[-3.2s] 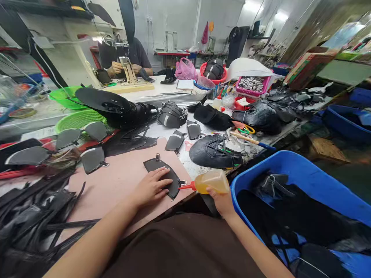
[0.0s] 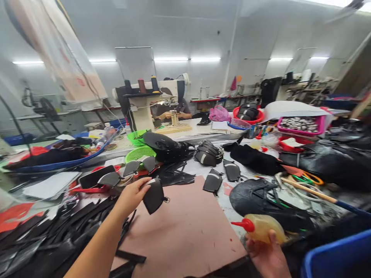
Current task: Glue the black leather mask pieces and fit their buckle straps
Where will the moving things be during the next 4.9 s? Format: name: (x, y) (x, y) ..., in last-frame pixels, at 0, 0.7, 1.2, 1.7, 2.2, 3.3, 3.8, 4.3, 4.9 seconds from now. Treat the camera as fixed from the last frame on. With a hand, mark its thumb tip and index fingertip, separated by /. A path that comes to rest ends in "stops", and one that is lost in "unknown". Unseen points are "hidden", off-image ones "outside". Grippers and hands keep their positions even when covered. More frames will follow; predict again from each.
glue squeeze bottle with red nozzle: (262, 229) (259, 223) (257, 223) (256, 224) (257, 227) (248, 229) (248, 226) (251, 239) (254, 242)
black leather mask piece with buckles: (154, 195) (197, 164) (198, 165) stops
black leather mask piece with buckles: hidden hidden (205, 154) (205, 149) (196, 218) stops
left hand: (148, 185)/(151, 179) (197, 157)/(196, 154) (204, 155)/(200, 153) (202, 148)/(198, 148) (198, 229)/(200, 213) (202, 229)/(200, 211) stops

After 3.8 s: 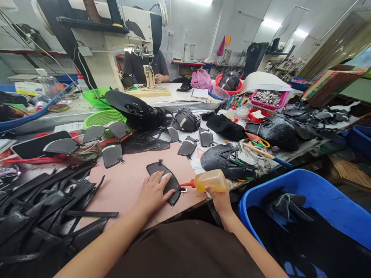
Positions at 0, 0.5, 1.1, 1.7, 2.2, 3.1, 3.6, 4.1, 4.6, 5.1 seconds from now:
glue squeeze bottle with red nozzle: (209, 181) (210, 190) (212, 192) (212, 192) (216, 176) (214, 177) (213, 182) (214, 180) (214, 171) (230, 178)
black leather mask piece with buckles: (166, 180) (167, 180) (167, 181) (166, 180) (168, 185) (169, 185) (169, 185) (169, 185) (169, 184) (156, 167)
left hand: (171, 188)/(170, 175) (172, 188)/(170, 175) (172, 188)/(170, 175) (168, 182)/(168, 173) (154, 187)/(168, 191) (154, 189)/(168, 192) (154, 189)/(169, 192) (155, 189)/(168, 192) (154, 188)/(168, 191) (146, 168)/(160, 163)
right hand: (204, 185)/(209, 177) (205, 195)/(210, 186) (205, 197)/(213, 186) (206, 198)/(211, 186) (212, 178)/(215, 171) (208, 179)/(213, 172) (208, 185)/(214, 177) (208, 183)/(216, 174) (206, 173)/(215, 166) (233, 181)/(227, 176)

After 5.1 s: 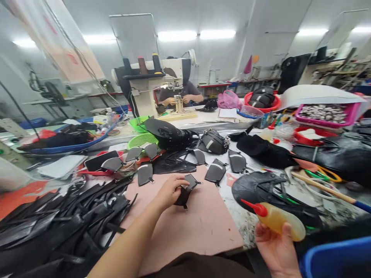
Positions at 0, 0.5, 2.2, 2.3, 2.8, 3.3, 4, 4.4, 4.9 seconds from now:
glue squeeze bottle with red nozzle: (278, 219) (271, 216) hidden (265, 208) (259, 222) (255, 221) (254, 216) (255, 226) (248, 235)
black leather mask piece with buckles: (185, 190) (154, 168) (169, 168) stops
black leather mask piece with buckles: (212, 144) (212, 144) (209, 137) (207, 155) (199, 201) stops
left hand: (175, 188)/(188, 185) (150, 167)/(152, 159) (203, 138)/(201, 134) (199, 151)/(200, 147) (197, 213)/(198, 195) (198, 213)/(199, 195) stops
right hand: (284, 225)/(274, 215) (276, 221)/(266, 210) unknown

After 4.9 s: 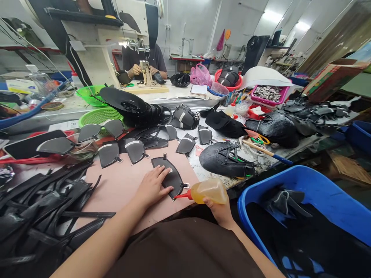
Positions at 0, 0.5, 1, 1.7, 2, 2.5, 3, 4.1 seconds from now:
glue squeeze bottle with red nozzle: (208, 192) (212, 191) (225, 179) (214, 167) (216, 174) (213, 179) (216, 175) (229, 171)
black leather mask piece with buckles: (170, 175) (170, 175) (170, 181) (171, 181) (171, 181) (171, 182) (170, 181) (149, 165)
left hand: (170, 186)/(169, 170) (169, 185)/(169, 170) (159, 178)/(171, 183) (159, 182)/(169, 186) (160, 182)/(170, 186) (160, 182)/(170, 186) (159, 182)/(168, 185) (140, 158)/(148, 152)
right hand: (202, 198)/(208, 184) (205, 197)/(215, 182) (222, 180)/(223, 171) (208, 170)/(215, 163) (211, 176)/(215, 169) (208, 183)/(216, 175) (210, 177)/(218, 170) (229, 172)/(226, 166)

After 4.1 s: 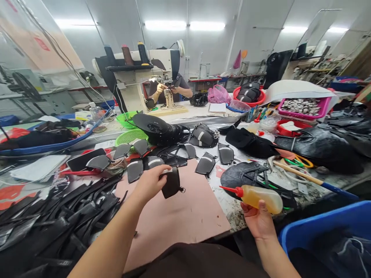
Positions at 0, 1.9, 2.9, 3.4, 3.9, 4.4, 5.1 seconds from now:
glue squeeze bottle with red nozzle: (260, 198) (250, 196) (248, 193) (234, 193) (232, 191) (234, 198) (233, 206)
black leather mask piece with buckles: (171, 182) hidden (142, 190) stops
black leather mask piece with buckles: (202, 137) (203, 131) (191, 187) stops
left hand: (163, 175)/(171, 169) (200, 128)/(196, 126) (190, 193)/(191, 180) (191, 196)/(191, 181) stops
right hand: (260, 199)/(256, 191) (251, 196)/(246, 191) (244, 195)/(245, 189) (229, 196)/(234, 187) (227, 194)/(232, 183) (229, 201)/(232, 193) (225, 211)/(235, 200)

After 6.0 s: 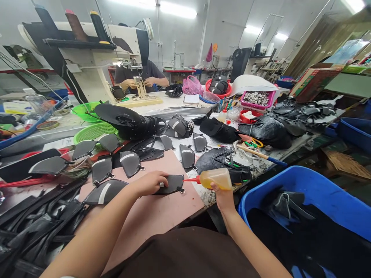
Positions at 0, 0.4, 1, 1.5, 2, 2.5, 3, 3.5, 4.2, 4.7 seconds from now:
glue squeeze bottle with red nozzle: (214, 179) (210, 175) (210, 178) (207, 186) (207, 187) (207, 187) (210, 183) (219, 176) (224, 177) (224, 178)
black leather mask piece with buckles: (168, 184) (168, 184) (169, 185) (169, 184) (169, 184) (168, 184) (168, 185) (162, 181) (161, 168) (161, 168)
left hand: (155, 184)/(167, 188) (156, 185)/(167, 189) (156, 186)/(167, 188) (157, 186)/(167, 188) (157, 186)/(167, 188) (156, 186)/(167, 189) (156, 186)/(167, 189) (157, 178)/(166, 177) (173, 129)/(170, 126) (172, 122)/(169, 119)
right hand: (211, 181)/(215, 173) (204, 178)/(213, 171) (204, 182)/(212, 174) (201, 189)/(208, 181) (202, 191)/(211, 181) (201, 192)/(210, 182) (203, 187)/(214, 177) (215, 177)/(219, 172) (224, 179)/(221, 177) (225, 179)/(221, 175)

